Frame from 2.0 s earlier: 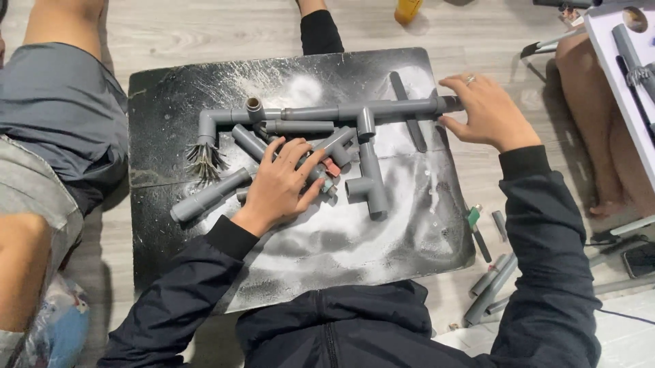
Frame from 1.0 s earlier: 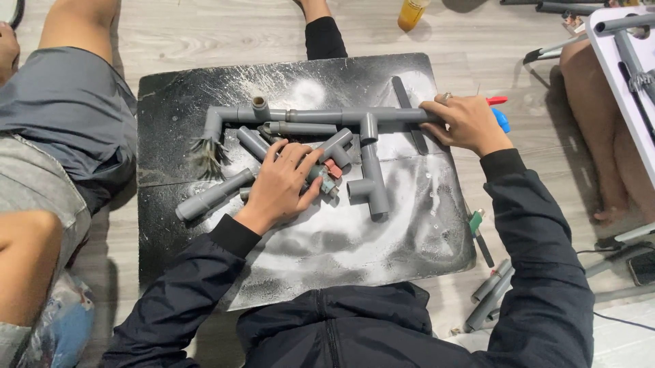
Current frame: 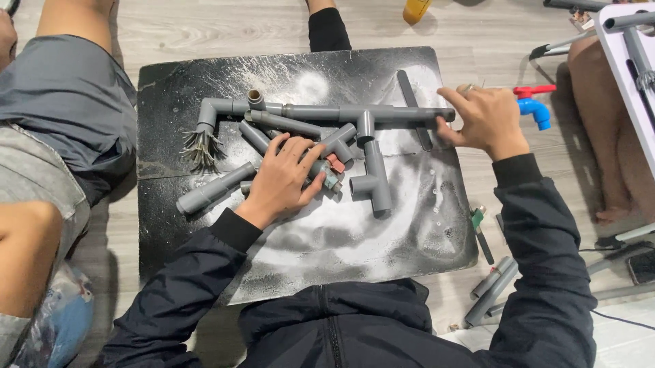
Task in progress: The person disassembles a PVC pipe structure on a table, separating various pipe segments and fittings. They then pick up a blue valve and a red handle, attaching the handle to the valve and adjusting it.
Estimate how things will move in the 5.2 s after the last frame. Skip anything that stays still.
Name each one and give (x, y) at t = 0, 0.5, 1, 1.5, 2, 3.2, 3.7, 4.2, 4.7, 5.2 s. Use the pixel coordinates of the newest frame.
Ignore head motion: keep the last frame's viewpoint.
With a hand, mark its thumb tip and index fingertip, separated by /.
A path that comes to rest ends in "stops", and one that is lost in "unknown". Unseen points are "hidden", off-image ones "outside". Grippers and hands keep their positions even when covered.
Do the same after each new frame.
blue tap valve with red handle: (530, 104) (352, 179) (315, 175) (327, 187) (311, 186) (302, 172) (315, 178) (311, 172) (302, 172) (301, 165)
short gray PVC threaded coupling: hidden (353, 217) (359, 172) (358, 180) (354, 179) (345, 156) (353, 166) (346, 158) (349, 158) (357, 148)
left hand: (325, 172)/(325, 142) (338, 204)/(356, 196) (317, 180)/(328, 167) (332, 190)/(332, 176) (332, 190)/(329, 176) (319, 168)/(317, 159) (326, 176)/(322, 168) (319, 169)/(317, 161) (316, 163)/(310, 149) (321, 167)/(310, 144)
right hand: (443, 117)/(445, 94) (321, 260)/(316, 274) (348, 170)/(349, 157) (361, 158)/(350, 171) (349, 178)/(340, 163) (362, 155)/(346, 140) (365, 152)/(352, 140) (354, 166)/(356, 116) (360, 166)/(355, 162) (358, 158)/(372, 152)

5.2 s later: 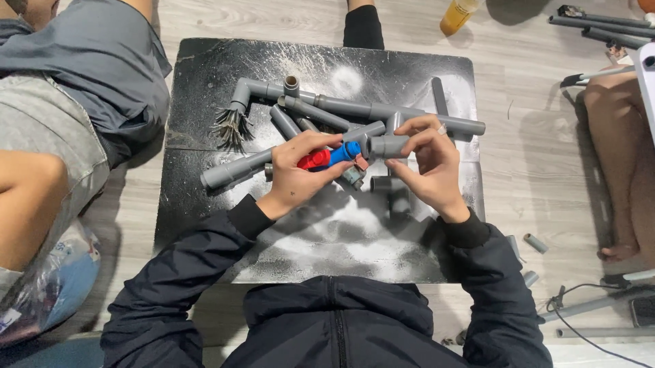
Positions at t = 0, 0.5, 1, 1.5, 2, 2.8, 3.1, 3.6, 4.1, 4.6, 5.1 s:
blue tap valve with red handle: (330, 156) (338, 164) (342, 171) (337, 167) stops
short gray PVC threaded coupling: (387, 147) (397, 154) (376, 174) (367, 177) (369, 183) (373, 183) stops
left hand: (349, 161)/(342, 137) (350, 163)/(352, 149) (356, 171)/(355, 161) (349, 177)/(353, 164) (349, 180)/(356, 168) (348, 176)/(355, 169) (349, 184)/(355, 173) (350, 176)/(356, 173) (351, 176)/(358, 173) (351, 174)/(357, 173) (350, 180)/(354, 173)
right hand: (386, 158)/(402, 153) (383, 164)/(388, 138) (361, 182)/(353, 149) (353, 181)/(353, 145) (353, 186)/(350, 145) (360, 176)/(353, 157) (359, 178)/(355, 160) (361, 180)/(356, 162) (362, 177)/(356, 161) (361, 181)/(357, 163) (358, 180)/(354, 162)

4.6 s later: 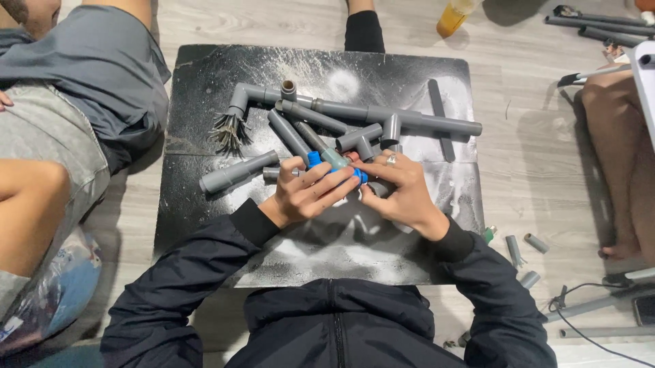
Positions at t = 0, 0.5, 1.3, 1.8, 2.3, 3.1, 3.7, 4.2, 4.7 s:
blue tap valve with red handle: (334, 172) (333, 171) (336, 171) (336, 171) (338, 172) (338, 179) (349, 180) (352, 183) (353, 191)
left hand: (349, 178)/(355, 176) (349, 184)/(353, 176) (349, 187)/(355, 177) (351, 183)/(356, 176) (351, 185)/(356, 175) (352, 184)/(356, 169) (347, 185)/(352, 175) (346, 185)/(352, 176) (352, 195)/(354, 182)
right hand: (360, 184)/(355, 167) (357, 184)/(353, 166) (359, 186)/(351, 164) (358, 185)/(354, 161) (361, 184)/(354, 166) (359, 183)/(351, 164) (357, 187)/(352, 170) (358, 188)/(350, 172) (362, 196)/(352, 180)

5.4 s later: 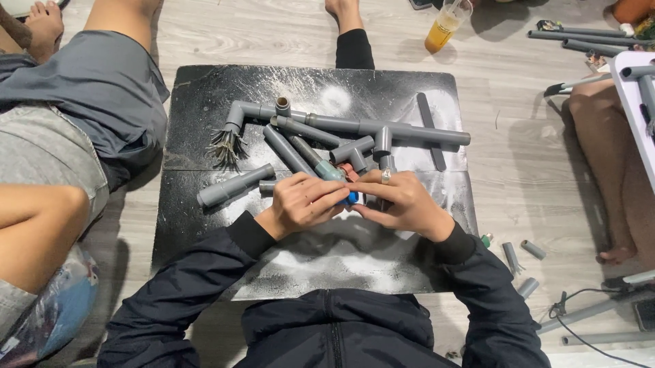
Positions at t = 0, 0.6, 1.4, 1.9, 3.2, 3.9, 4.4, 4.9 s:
blue tap valve with red handle: (346, 196) (339, 192) (346, 173) (343, 180) (342, 186) (334, 184) (334, 186) (334, 190)
left hand: (343, 200)/(348, 189) (351, 192)/(354, 178) (343, 181)/(354, 166) (345, 183)/(353, 171) (344, 186)/(351, 181) (344, 194)/(355, 171) (344, 192)/(357, 173) (348, 198)/(355, 182)
right hand: (356, 203)/(349, 188) (354, 200)/(351, 178) (357, 184)/(357, 165) (356, 187)/(351, 171) (357, 190)/(354, 176) (355, 195)/(354, 179) (355, 194)/(358, 180) (350, 199)/(354, 188)

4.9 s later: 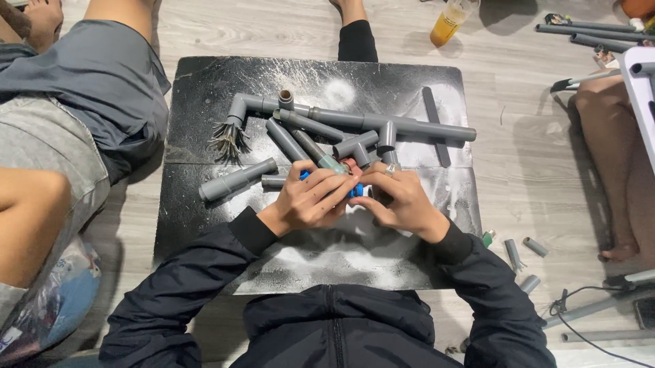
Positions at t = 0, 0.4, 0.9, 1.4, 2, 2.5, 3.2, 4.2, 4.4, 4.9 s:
blue tap valve with red handle: (337, 186) (334, 183) (335, 187) (332, 183) (332, 183) (332, 185) (334, 189) (330, 179) stops
left hand: (351, 194)/(358, 178) (346, 187)/(356, 170) (356, 196)/(364, 176) (348, 187)/(363, 175) (345, 188)/(356, 175) (347, 192)/(352, 183) (341, 199)/(355, 188) (348, 186)/(338, 150) (346, 185)/(346, 162) (349, 194)/(347, 169)
right hand: (352, 195)/(357, 185) (357, 189)/(354, 177) (352, 197)/(358, 181) (359, 187)/(357, 174) (359, 186)/(357, 173) (360, 187)/(352, 179) (363, 189)/(354, 178) (355, 183)/(352, 162) (355, 179)/(348, 161) (359, 179)/(353, 177)

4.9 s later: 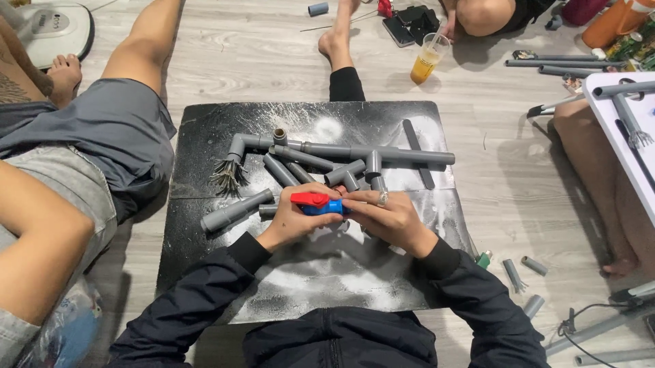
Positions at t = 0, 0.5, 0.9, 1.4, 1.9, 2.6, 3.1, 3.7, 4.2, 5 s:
blue tap valve with red handle: (318, 204) (327, 219) (321, 210) (320, 209) (324, 216) (322, 214) (325, 221) (330, 200) stops
left hand: (342, 218)/(339, 195) (341, 223)/(346, 210) (336, 212)/(340, 197) (338, 214)/(338, 200) (334, 230)/(344, 216) (332, 224)/(343, 208) (343, 228)/(348, 230) (325, 201)/(322, 170) (322, 188)/(328, 168) (320, 189)/(321, 163)
right hand: (348, 203)/(342, 201) (351, 219)/(349, 204) (345, 218)/(341, 191) (346, 211)/(344, 196) (347, 210)/(344, 200) (347, 216)/(344, 197) (351, 224)/(346, 209) (355, 208)/(354, 186) (357, 201)/(345, 203) (355, 200)/(348, 199)

